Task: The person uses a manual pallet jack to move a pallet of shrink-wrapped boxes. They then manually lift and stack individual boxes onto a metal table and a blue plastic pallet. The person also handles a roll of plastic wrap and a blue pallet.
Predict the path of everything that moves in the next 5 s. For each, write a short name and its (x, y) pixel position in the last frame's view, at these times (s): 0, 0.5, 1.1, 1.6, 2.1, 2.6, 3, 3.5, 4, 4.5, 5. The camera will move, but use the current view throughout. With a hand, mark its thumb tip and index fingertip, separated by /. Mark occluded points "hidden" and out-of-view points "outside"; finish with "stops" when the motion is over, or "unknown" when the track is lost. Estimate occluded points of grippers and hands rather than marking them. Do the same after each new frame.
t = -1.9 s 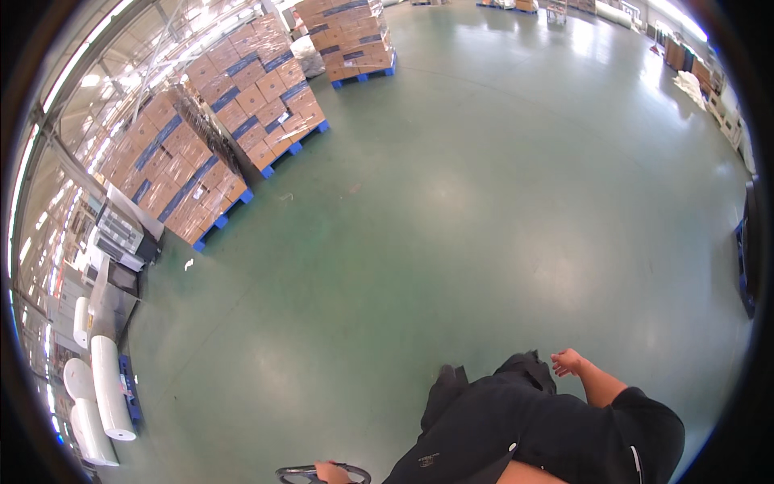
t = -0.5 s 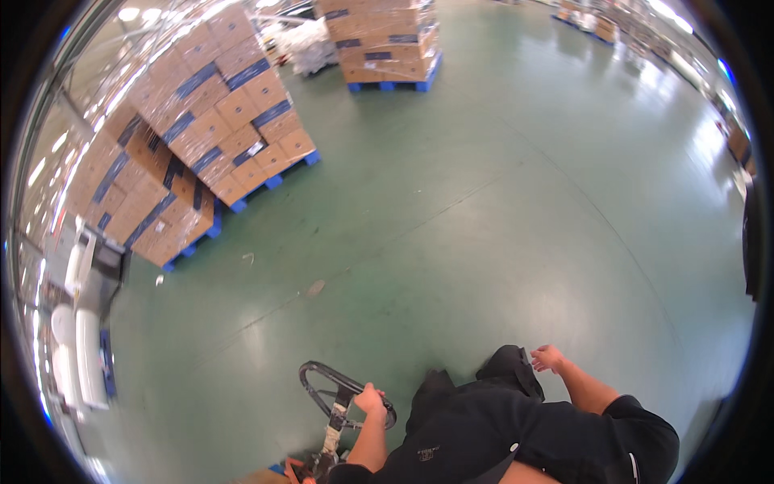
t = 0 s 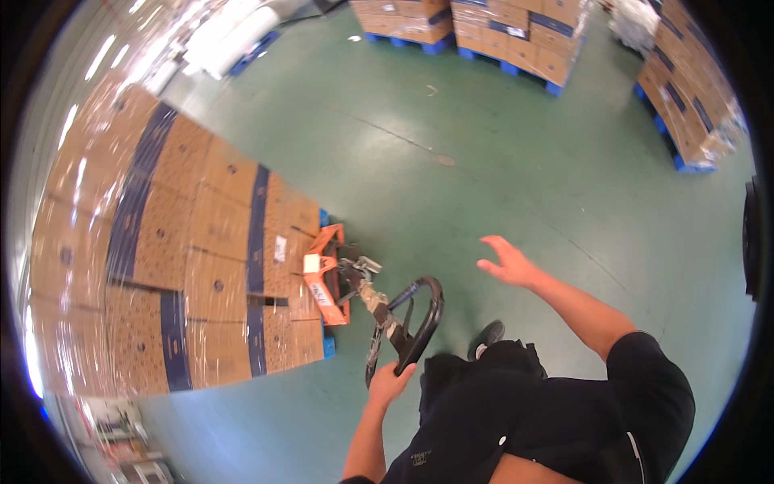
orange manual pallet jack: (351, 281) (312, 241) (252, 192) (208, 192) (213, 211) (237, 182) (267, 171) (297, 185) (300, 195) (299, 183) (304, 191)
pallet of shrink-wrapped boxes: (181, 254) (154, 241) (175, 220) (172, 198) (170, 221) (201, 207) (195, 197) (190, 181) (197, 187) (192, 182) (193, 193)
left hand: (411, 366)/(400, 373) (338, 368)/(346, 372) (191, 276)/(200, 279) (211, 234)/(221, 238) (224, 248)/(237, 245) (244, 213)/(260, 211) (235, 217)/(253, 223) (234, 247)/(239, 258) (252, 274)/(253, 279) (234, 248)/(251, 259) (241, 275)/(249, 286)
right hand: (480, 265)/(484, 241) (415, 299)/(408, 273) (216, 193)/(222, 183) (195, 183)/(198, 178) (206, 200)/(210, 197) (222, 176)/(225, 180) (220, 180)/(226, 180) (220, 177)/(227, 179) (226, 179)/(232, 183) stops

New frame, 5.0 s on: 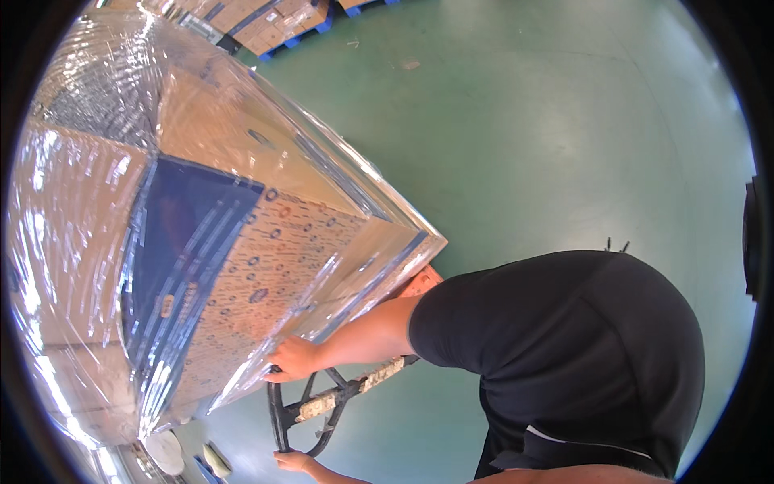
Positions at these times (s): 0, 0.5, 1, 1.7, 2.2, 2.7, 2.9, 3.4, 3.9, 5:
orange manual pallet jack: (385, 370) (385, 376) (388, 372) (407, 382) (409, 435) (387, 453) (375, 459) (350, 456) (339, 456) (379, 444)
pallet of shrink-wrapped boxes: (218, 260) (206, 263) (223, 253) (224, 275) (255, 389) (273, 431) (284, 433) (276, 428) (300, 269) (300, 269)
left hand: (272, 451)/(277, 450) (267, 450)/(274, 451) (260, 429)/(268, 427) (258, 424)/(266, 418) (308, 457)/(316, 454) outside outside outside/(361, 483) outside outside/(527, 483)
right hand: (269, 379)/(281, 363) (263, 384)/(279, 370) (274, 375)/(294, 360) (302, 398)/(319, 379) (379, 452)/(391, 437) outside/(431, 483) outside/(440, 479) (419, 483)/(441, 476) outside (396, 444)/(415, 443)

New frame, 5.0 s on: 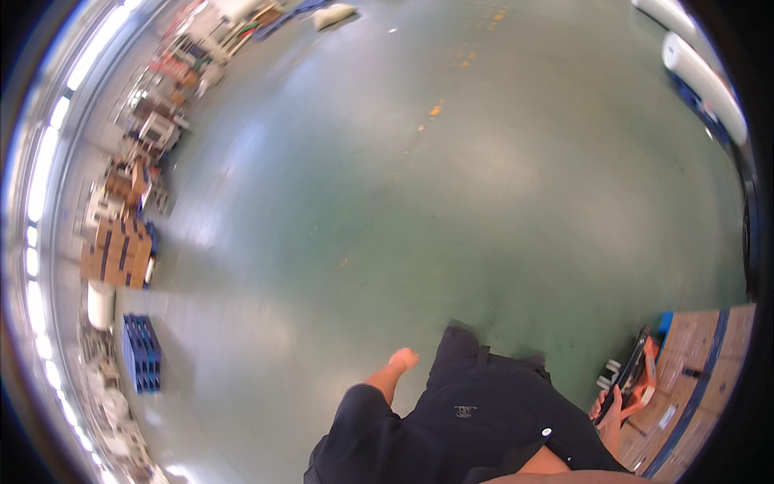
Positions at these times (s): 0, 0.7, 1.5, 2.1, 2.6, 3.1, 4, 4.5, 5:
orange manual pallet jack: (634, 375) (586, 317) (434, 158) (367, 135) (323, 126) (281, 135) (227, 156) (207, 175) (190, 192)
left hand: (417, 357)/(411, 358) (352, 289)/(354, 291) (311, 287)/(313, 293) (238, 214)/(242, 220) (237, 219)/(242, 221) (195, 215)/(197, 216) (177, 223)/(180, 225) (164, 235)/(166, 236) (159, 248)/(161, 249)
right hand: (618, 383)/(604, 400) (531, 278)/(517, 301) (377, 139)/(376, 154) (316, 138)/(317, 141) (281, 133)/(282, 136) (244, 146)/(246, 148) (195, 162)/(197, 163) (178, 183)/(180, 184) (165, 203)/(166, 204)

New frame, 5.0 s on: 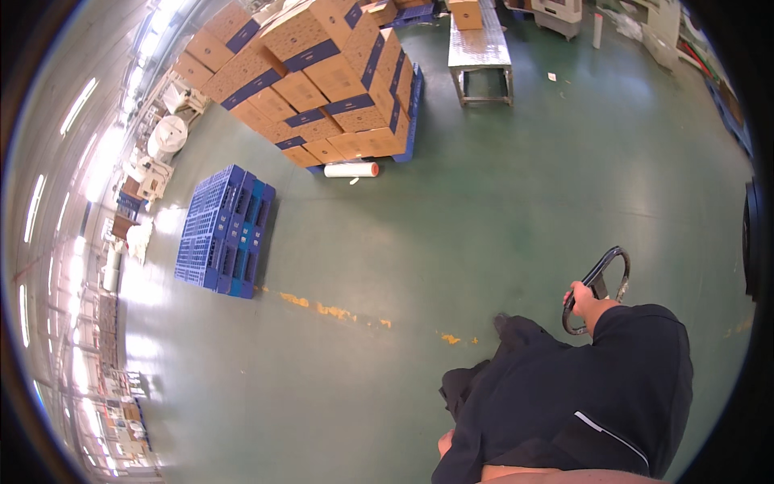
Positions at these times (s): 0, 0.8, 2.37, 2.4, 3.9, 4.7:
orange manual pallet jack: (601, 286) (507, 310) (298, 298) (298, 298) outside outside
left hand: (454, 423)/(456, 424) (311, 348)/(310, 348) (291, 255)/(292, 256) (289, 255)/(290, 256) (387, 177)/(386, 180) (408, 104)/(404, 110)
right hand: (572, 284)/(571, 288) (403, 265)/(405, 270) (309, 344)/(306, 349) (311, 343)/(307, 349) (321, 368)/(334, 379) (494, 144)/(493, 149)

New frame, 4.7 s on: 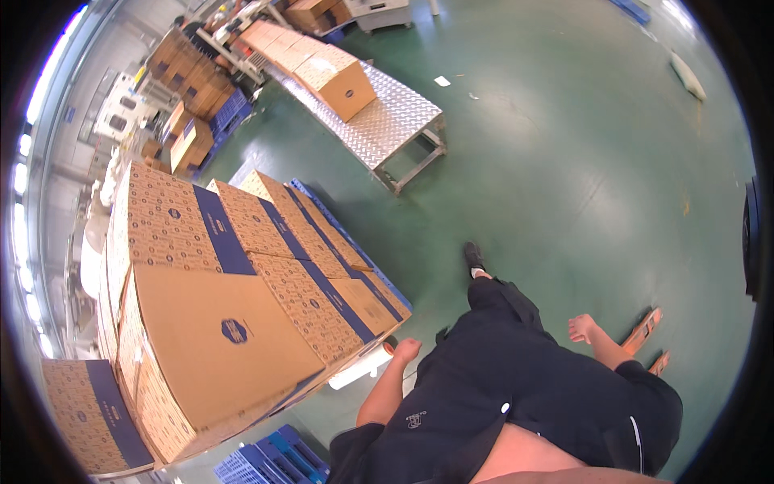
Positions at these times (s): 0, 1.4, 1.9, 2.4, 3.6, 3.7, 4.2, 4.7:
patterned cardboard box with blue band: (337, 83) (337, 83) (341, 80) (359, 112) (384, 97) (395, 99) (408, 108) (399, 93)
patterned cardboard box with blue band: (304, 58) (304, 58) (304, 58) (312, 62) (342, 97) (349, 101) (355, 114) (344, 105)
left hand: (419, 342)/(417, 350) (302, 149)/(302, 155) (308, 78)/(308, 81) (336, 60)/(340, 52) (323, 92)/(324, 93) (329, 98)/(331, 98) (325, 101)/(336, 106) (303, 62)/(316, 70)
right hand: (568, 323)/(566, 326) (379, 106)/(385, 110) (354, 63)/(364, 59) (357, 106)/(366, 116) (397, 100)/(406, 107) (420, 102)/(423, 112) (439, 114)/(434, 127) (417, 112)/(415, 124)

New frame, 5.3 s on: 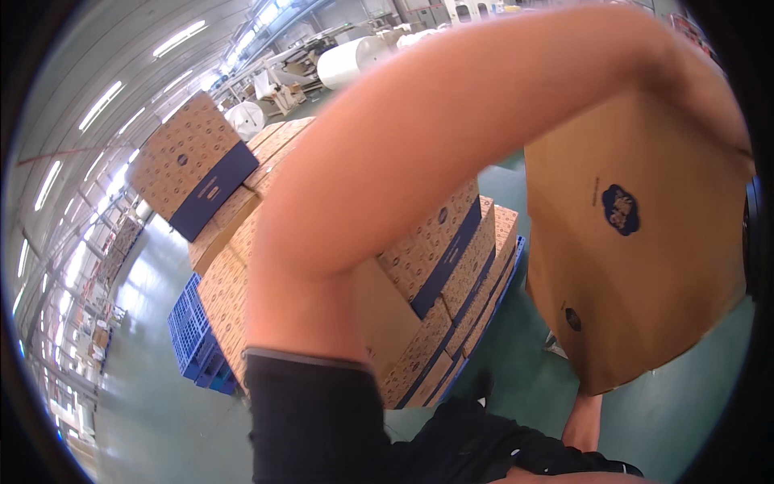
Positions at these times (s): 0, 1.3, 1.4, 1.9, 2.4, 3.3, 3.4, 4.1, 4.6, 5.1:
patterned cardboard box with blue band: (580, 329) (161, 185) (155, 185) (184, 177) (155, 206) (149, 155) (149, 155) hidden hidden hidden
patterned cardboard box with blue band: (635, 206) (173, 177) (178, 174) (174, 175) (128, 189) hidden hidden hidden hidden hidden
left hand: (725, 148)/(704, 139) (140, 195)/(154, 184) (142, 195)/(157, 183) (155, 209)/(164, 203) (155, 252)/(158, 240) (147, 285)/(146, 281) (134, 295)/(124, 282) (377, 25)/(401, 7) (486, 19)/(491, 13) outside
right hand: (595, 327)/(581, 322) (123, 293)/(142, 247) (138, 320)/(143, 267) (181, 271)/(209, 215) (149, 278)/(157, 206) (373, 385)/(394, 359) (413, 400)/(430, 380) (552, 392)/(539, 404) (594, 274)/(588, 289) (626, 218)/(622, 226)

